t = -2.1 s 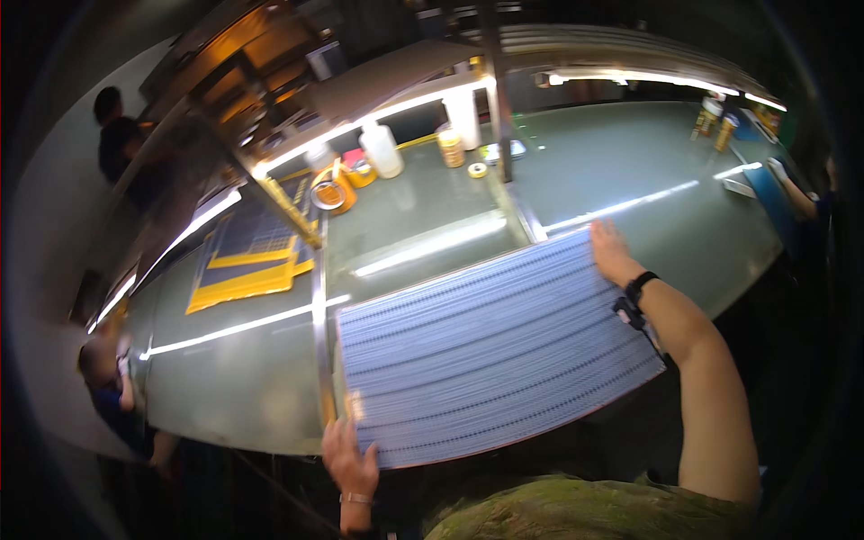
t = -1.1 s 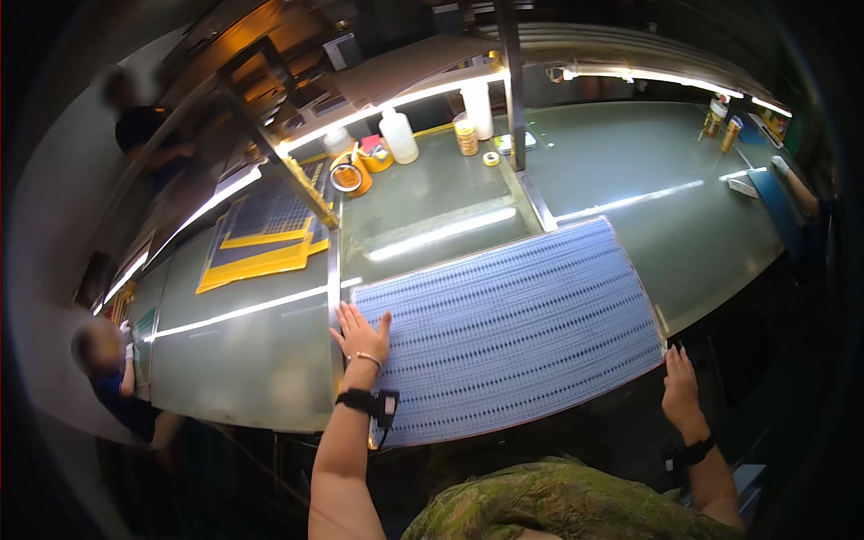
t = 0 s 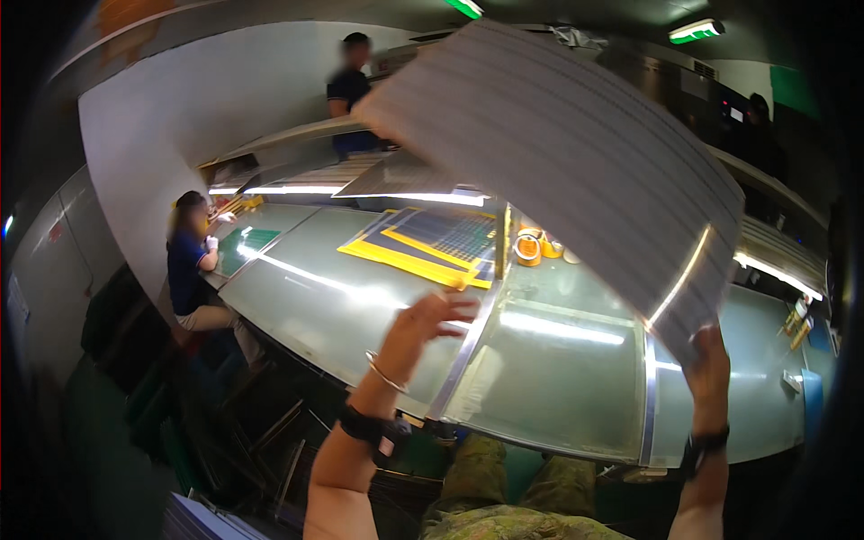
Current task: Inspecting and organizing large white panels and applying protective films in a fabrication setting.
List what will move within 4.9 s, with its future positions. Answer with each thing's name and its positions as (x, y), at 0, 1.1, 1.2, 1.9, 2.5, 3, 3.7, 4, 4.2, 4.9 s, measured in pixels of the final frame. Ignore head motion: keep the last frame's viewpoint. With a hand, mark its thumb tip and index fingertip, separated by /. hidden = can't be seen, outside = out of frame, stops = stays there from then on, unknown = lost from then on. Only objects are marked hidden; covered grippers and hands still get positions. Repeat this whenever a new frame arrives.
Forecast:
large white copper-edged panel: (412, 175) (382, 193) (381, 221) (387, 354) (381, 359) stops
large white copper-edged panel: hidden hidden hidden (341, 532) (339, 532) (300, 510) (276, 407) (400, 363) (494, 375) (581, 412)
left hand: (440, 298)/(461, 288) (371, 499)/(376, 498) (375, 503)/(380, 500) (351, 531)/(353, 538) (353, 532)/(353, 535) (254, 489)/(256, 497) (225, 485)/(240, 494) (334, 444)/(350, 450) (440, 461)/(451, 467) (418, 456)/(427, 460)
right hand: (709, 336)/(704, 321) (441, 214)/(435, 211) (489, 226)/(478, 227) (512, 317)/(505, 325) (566, 365)/(565, 367) (436, 494)/(449, 514) (414, 446)/(399, 429) (531, 429)/(524, 404) (620, 433)/(615, 419) (705, 419)/(698, 408)

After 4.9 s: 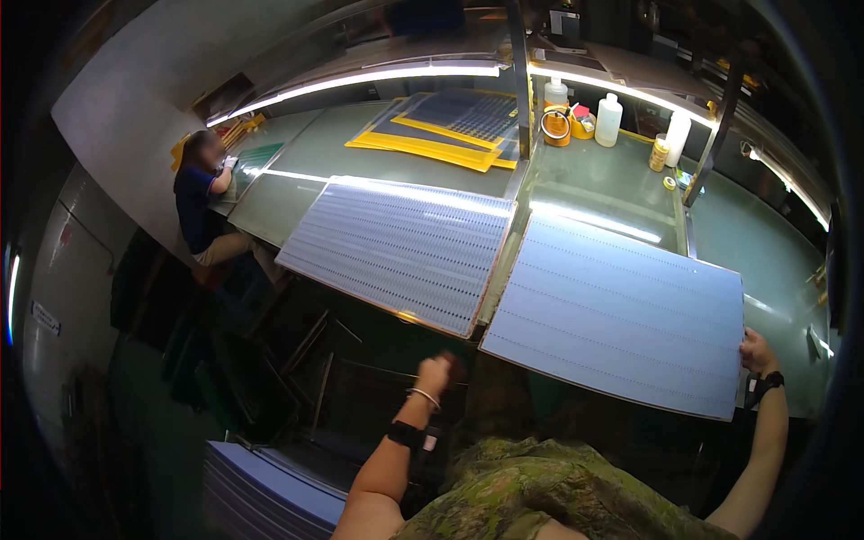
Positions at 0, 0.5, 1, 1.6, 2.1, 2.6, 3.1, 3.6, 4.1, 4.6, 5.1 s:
large white copper-edged panel: (398, 250) (396, 259) (395, 257) (393, 257) (390, 258) (379, 260) (400, 250) stops
clear film with black dot pattern: (398, 250) (396, 260) (393, 257) (392, 257) (383, 257) (359, 231) (335, 111) (561, 305) (613, 336) (647, 322) (649, 325)
left hand: (445, 362)/(455, 366) (403, 323)/(411, 325) (399, 333)/(404, 325) (387, 330)/(402, 321) (386, 328)/(399, 321) (361, 321)/(360, 319) (418, 275)/(392, 253) (350, 224)/(404, 226) (440, 245)/(442, 250) (504, 188)/(507, 189) (509, 187)/(510, 187)
right hand: (738, 347)/(732, 333) (654, 355)/(650, 340) (447, 380)/(436, 347) (452, 369)/(447, 355) (451, 364)/(441, 349) (439, 227)/(441, 229) (442, 41)/(437, 40) (714, 339)/(719, 321) (686, 438)/(683, 433) (712, 418)/(714, 423) (710, 421)/(710, 427)

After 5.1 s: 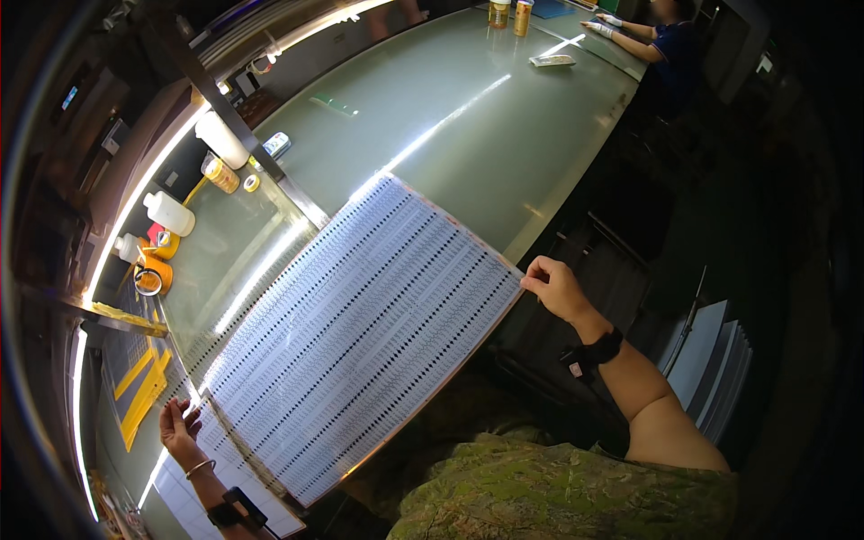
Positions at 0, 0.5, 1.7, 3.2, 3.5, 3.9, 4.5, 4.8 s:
large white copper-edged panel: (223, 493) (223, 493) (223, 493) (223, 493) (223, 493) (223, 493) (225, 505) (222, 516)
large white copper-edged panel: (362, 335) (362, 335) (362, 335) (340, 340) (298, 336) (345, 314) (346, 325) (346, 325)
clear film with black dot pattern: (351, 337) (342, 353) (353, 333) (322, 366) (271, 377) hidden hidden hidden
left hand: (171, 405)/(174, 399) (223, 386)/(220, 389) (231, 381)/(215, 372) (310, 492)/(325, 490) (279, 536)/(291, 525) outside/(307, 523) outside/(257, 537) outside
right hand: (523, 280)/(532, 281) (534, 275)/(541, 275) (398, 202)/(394, 175) (435, 372)/(404, 366) (361, 281)/(344, 279) (309, 224)/(314, 216) (294, 399)/(290, 387) (213, 458)/(212, 454)

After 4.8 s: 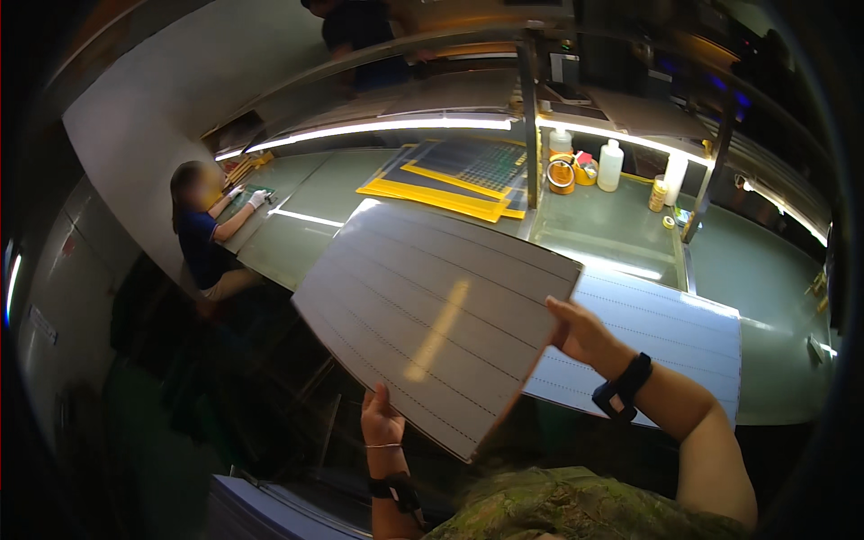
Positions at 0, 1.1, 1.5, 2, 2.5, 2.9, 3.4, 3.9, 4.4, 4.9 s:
large white copper-edged panel: (435, 317) (394, 325) (399, 327) (414, 307) stops
clear film with black dot pattern: hidden (392, 326) (365, 213) (544, 268) (632, 372) (650, 359) (660, 356) (635, 362) (633, 361) (641, 362)
left hand: (377, 386)/(383, 370) (352, 384)/(379, 361) (385, 374)/(393, 370) (333, 335)/(380, 314) (485, 328)/(486, 328) (531, 264)/(531, 265) (542, 248)/(544, 250) (534, 280)/(526, 266) (537, 275)/(538, 264) (553, 283)/(537, 260)
right hand: (552, 300)/(534, 296) (452, 404)/(444, 400) (436, 169)/(429, 170) (784, 274)/(776, 253) (722, 441)/(722, 437) (724, 442)/(722, 445) (723, 439)/(725, 443) (725, 446)/(728, 449) (726, 445)/(729, 449) (718, 363)/(730, 341)

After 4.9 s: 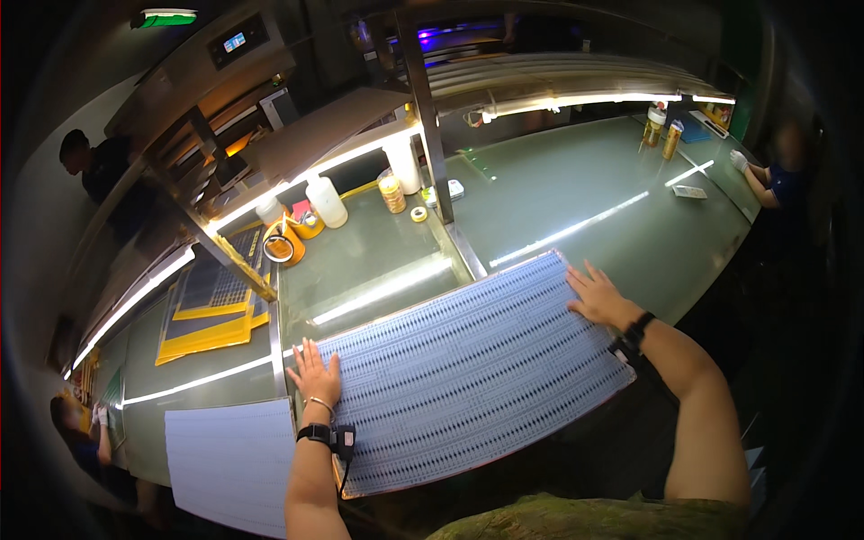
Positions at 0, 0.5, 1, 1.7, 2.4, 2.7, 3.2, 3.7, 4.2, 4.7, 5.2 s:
large white copper-edged panel: (229, 462) (229, 462) (229, 462) (229, 462) (229, 462) (229, 462) (229, 462) (242, 472) outside outside outside
large white copper-edged panel: (473, 374) (473, 374) (473, 374) (461, 391) (468, 411) (404, 323) (155, 133) hidden hidden hidden hidden
clear film with black dot pattern: (473, 374) (460, 379) (460, 379) (458, 394) (466, 416) (400, 332) (150, 138) hidden hidden hidden hidden
left hand: (335, 358)/(310, 343) (337, 364)/(311, 349) (341, 355)/(311, 344) (364, 509)/(348, 505) (360, 516)/(368, 514) (259, 495)/(269, 490) (219, 499)/(214, 494) (250, 510)/(253, 502) outside outside outside
right hand: (570, 308)/(572, 276) (558, 278)/(558, 250) (596, 327)/(598, 294) (624, 370)/(630, 345) (639, 387)/(622, 362) (639, 336)/(638, 305) (254, 149)/(243, 126) (158, 347)/(167, 354) (372, 373)/(352, 360) (447, 372)/(411, 353) (448, 374)/(415, 355)

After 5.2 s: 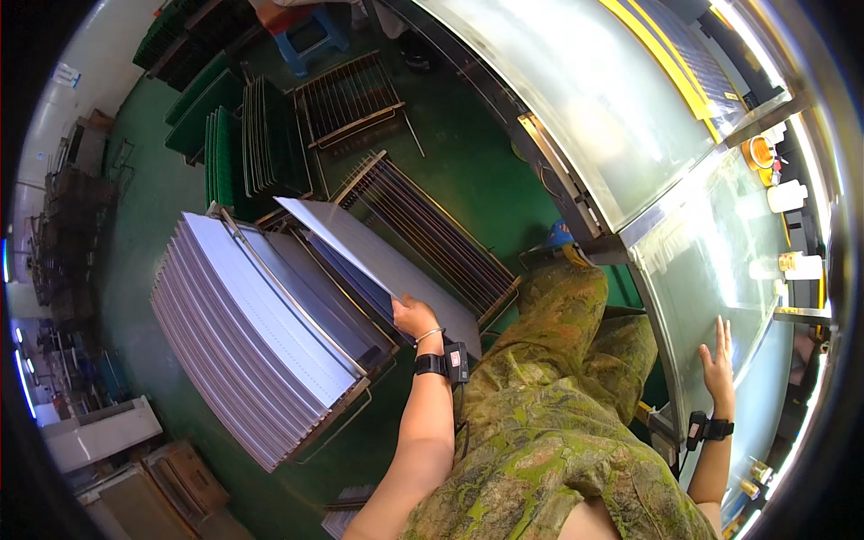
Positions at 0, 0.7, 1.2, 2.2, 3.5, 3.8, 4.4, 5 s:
left hand: (406, 295)/(399, 293) (410, 288)/(399, 283) (414, 283)/(401, 275) (444, 262)/(436, 264) (443, 252)/(436, 256) (461, 75)/(510, 96) (737, 285)/(714, 313) (725, 384)/(702, 388)
right hand: (706, 350)/(721, 318) (707, 350)/(721, 317) (706, 351)/(721, 316) (682, 339)/(703, 315) (756, 45)/(760, 36) (770, 129)/(767, 99) (665, 475)/(665, 474) outside

